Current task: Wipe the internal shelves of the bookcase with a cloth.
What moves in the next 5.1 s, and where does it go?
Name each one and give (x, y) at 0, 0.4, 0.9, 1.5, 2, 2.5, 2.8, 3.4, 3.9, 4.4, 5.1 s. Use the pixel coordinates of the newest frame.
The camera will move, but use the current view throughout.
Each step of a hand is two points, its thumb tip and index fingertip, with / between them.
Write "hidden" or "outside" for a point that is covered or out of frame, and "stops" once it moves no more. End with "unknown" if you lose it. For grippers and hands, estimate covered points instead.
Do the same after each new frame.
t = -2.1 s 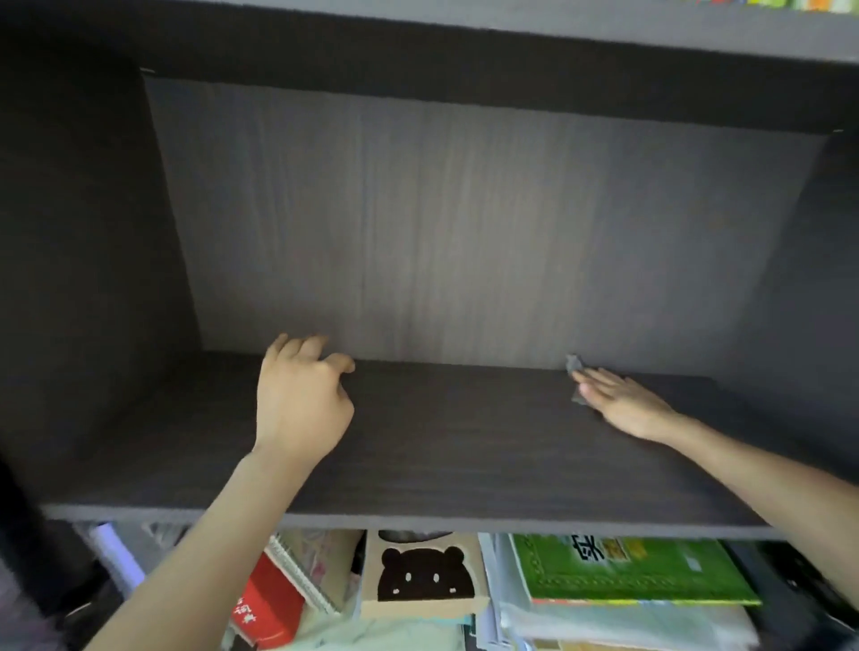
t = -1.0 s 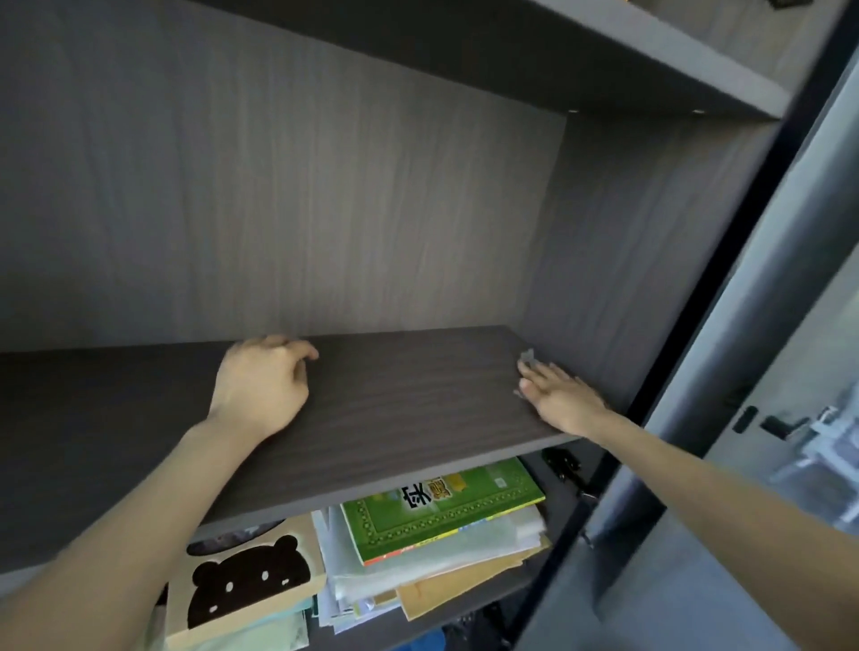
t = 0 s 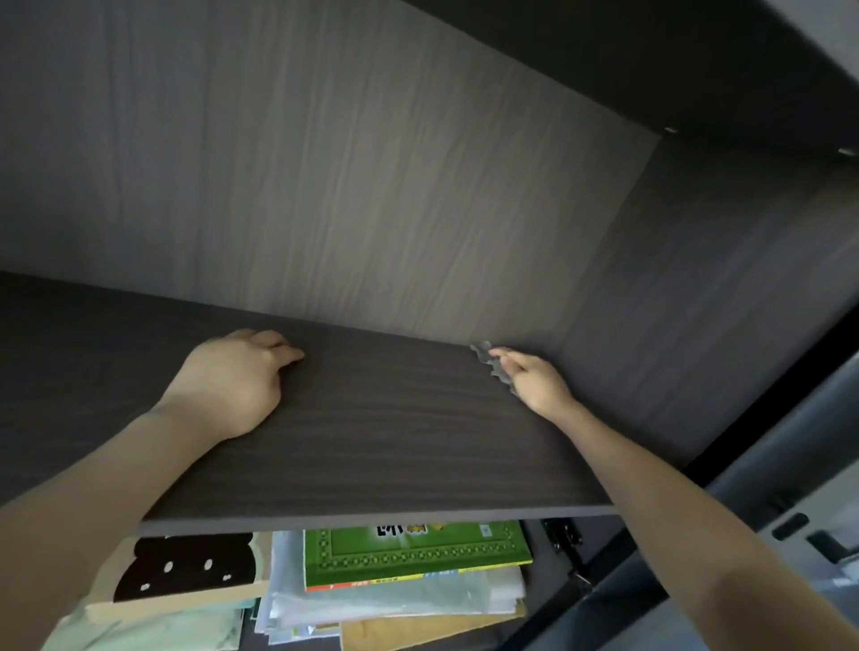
gray cleaning cloth: (497, 366) (543, 419) (722, 210) (690, 197) (537, 303) (450, 276) (459, 95) (284, 175) (122, 76) outside outside
left hand: (278, 358)/(310, 334) (279, 364)/(306, 340) (313, 358)/(333, 343) (361, 359)/(382, 344) (353, 356)/(372, 347) (252, 314)/(276, 311) (131, 291)/(163, 288) outside outside outside outside
right hand: (502, 357)/(490, 354) (563, 433)/(541, 407) (734, 240)/(728, 221) (657, 216)/(651, 176) (563, 289)/(576, 256) (397, 282)/(394, 235) (390, 88)/(390, 18) (196, 202)/(153, 153) (20, 108)/outside outside outside

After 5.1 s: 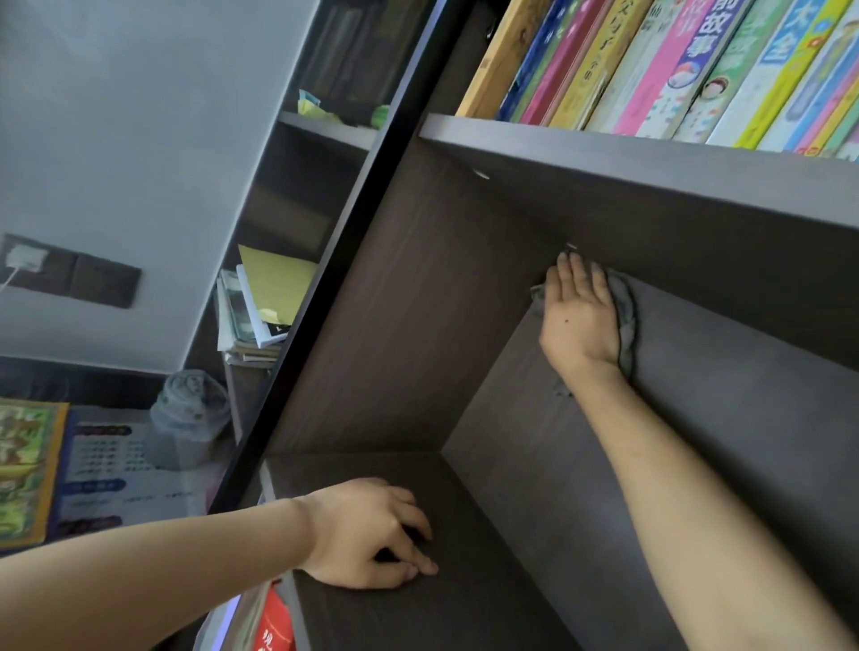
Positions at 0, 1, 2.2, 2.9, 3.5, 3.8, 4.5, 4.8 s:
gray cleaning cloth: (612, 319) (440, 493) outside outside hidden hidden hidden hidden
left hand: (419, 562)/(438, 565) (343, 444)/(334, 458) (374, 391)/(377, 402) outside/(339, 649) unknown
right hand: (557, 309)/(568, 291) (428, 507)/(451, 474) outside/(396, 646) outside unknown

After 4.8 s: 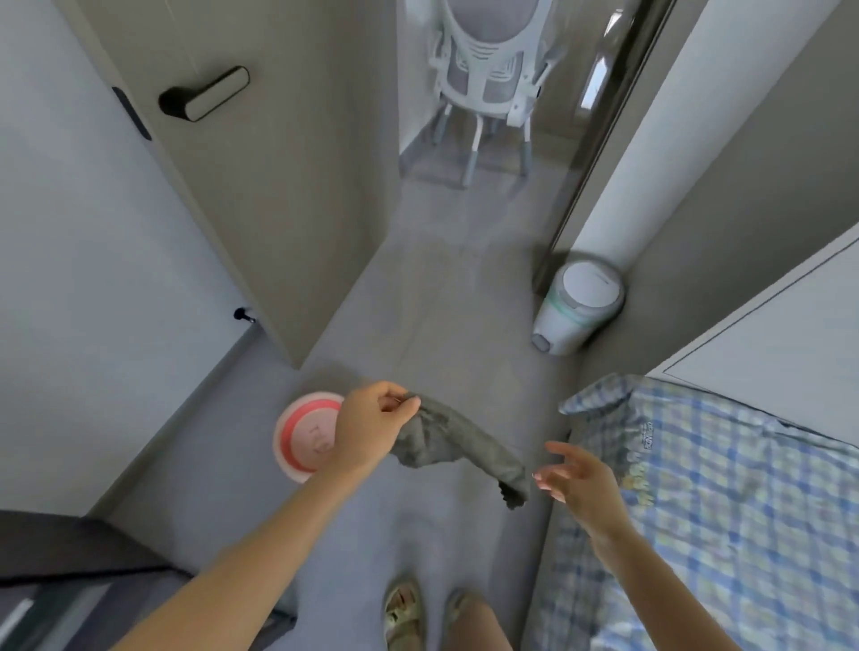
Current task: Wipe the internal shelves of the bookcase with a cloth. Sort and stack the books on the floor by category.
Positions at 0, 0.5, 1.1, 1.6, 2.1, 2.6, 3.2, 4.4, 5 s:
gray cleaning cloth: (454, 440) (378, 358) (378, 408) (371, 430) (354, 428) (356, 420) (356, 420) hidden hidden
left hand: (416, 397)/(411, 402) (369, 340)/(369, 327) (340, 406)/(342, 403) (351, 433)/(351, 429) (333, 437)/(333, 433) (320, 435)/(325, 432) (254, 550)/(260, 535) unknown
right hand: (543, 481)/(539, 457) (380, 396)/(375, 369) (390, 411)/(394, 408) (381, 423)/(388, 423) (357, 422)/(354, 421) (365, 409)/(361, 407) (307, 453)/(319, 462) unknown

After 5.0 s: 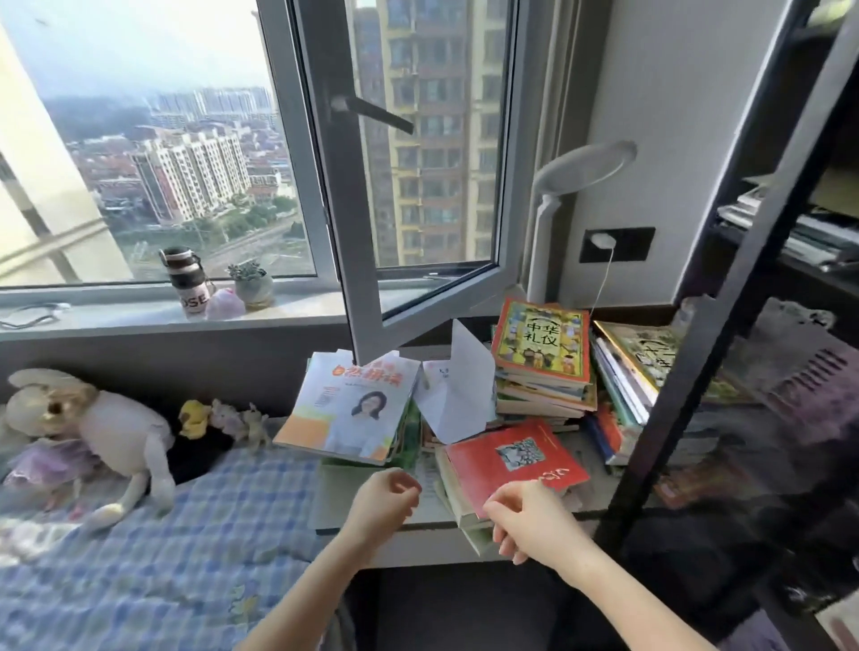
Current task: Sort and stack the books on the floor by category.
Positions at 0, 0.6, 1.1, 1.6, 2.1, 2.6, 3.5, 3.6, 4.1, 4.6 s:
white and orange phonics book: (349, 404) (357, 408) (402, 409) (348, 410) (332, 414) (346, 430) (344, 447) (341, 465) outside outside
white and teal book: hidden hidden (324, 398) (285, 424) (317, 424) (340, 429) hidden hidden hidden hidden
left hand: (413, 492)/(423, 496) (312, 421)/(294, 424) (306, 427)/(290, 428) (290, 443)/(303, 450) (305, 437)/(306, 438) (308, 479)/(305, 460) (319, 459)/(305, 442) (318, 480)/(306, 459) outside/(417, 635) outside
right hand: (494, 505)/(482, 517) (392, 421)/(407, 422) (444, 426)/(447, 421) (394, 432)/(398, 426) (374, 422)/(386, 429) (385, 455)/(388, 425) (397, 457)/(399, 440) (401, 477)/(400, 454) outside outside

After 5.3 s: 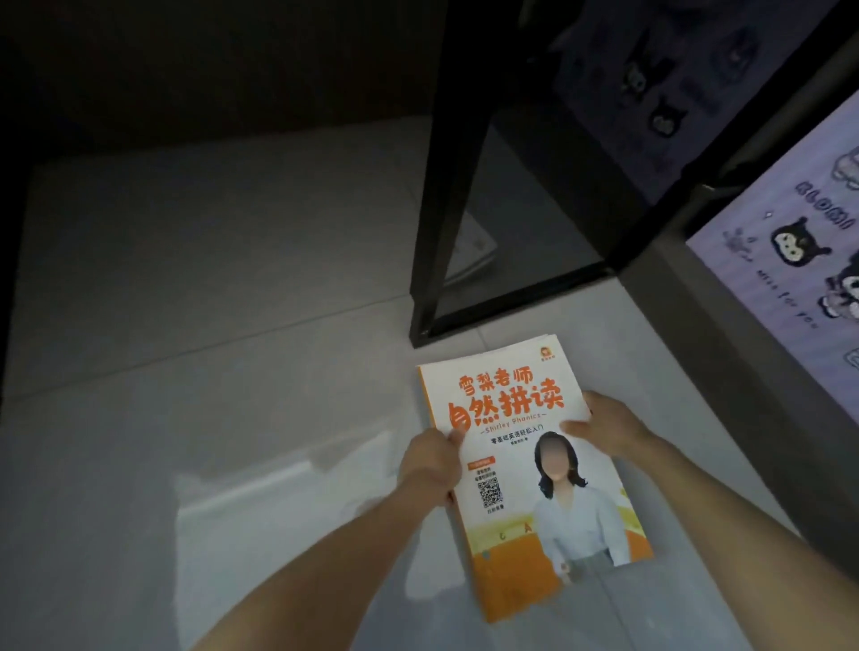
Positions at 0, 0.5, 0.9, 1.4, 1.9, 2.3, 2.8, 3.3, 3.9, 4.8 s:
white and orange phonics book: (532, 470) (522, 408) stops
left hand: (456, 422)/(456, 458) (394, 395)/(384, 450) unknown
right hand: (560, 428)/(564, 405) (588, 399)/(591, 400) unknown

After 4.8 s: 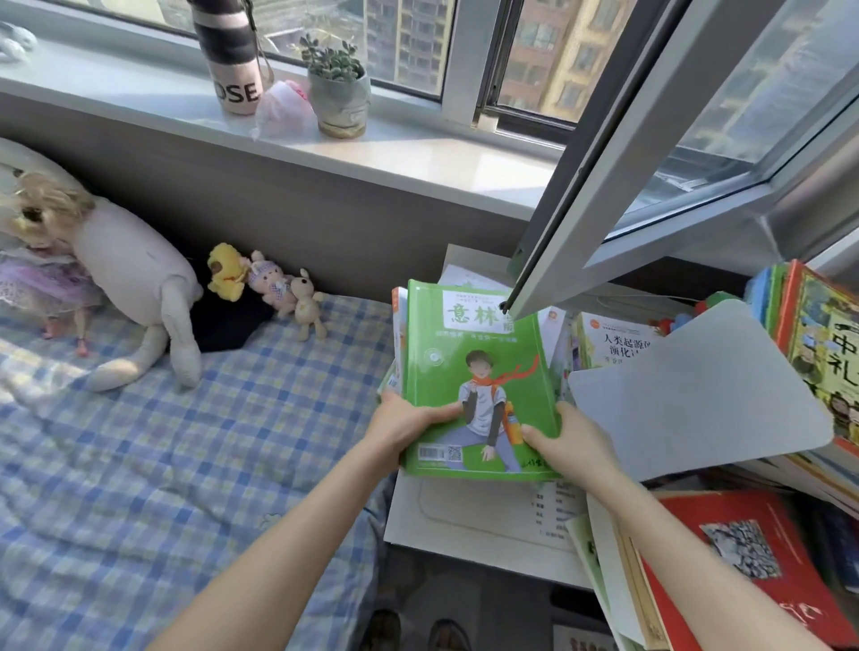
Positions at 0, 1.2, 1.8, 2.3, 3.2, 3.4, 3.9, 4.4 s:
stack of green magazines: (479, 383) (472, 457) (455, 355) (417, 394) (400, 497) (417, 646) outside outside
left hand: (471, 407)/(431, 400) (435, 489)/(429, 475) (442, 332)/(433, 345) (400, 376)/(396, 386) (392, 447)/(372, 463) (411, 590)/(390, 591) outside outside
right hand: (518, 425)/(533, 419) (531, 451)/(536, 446) (503, 336)/(519, 363) (470, 384)/(498, 409) (450, 489)/(462, 510) outside/(491, 625) outside outside

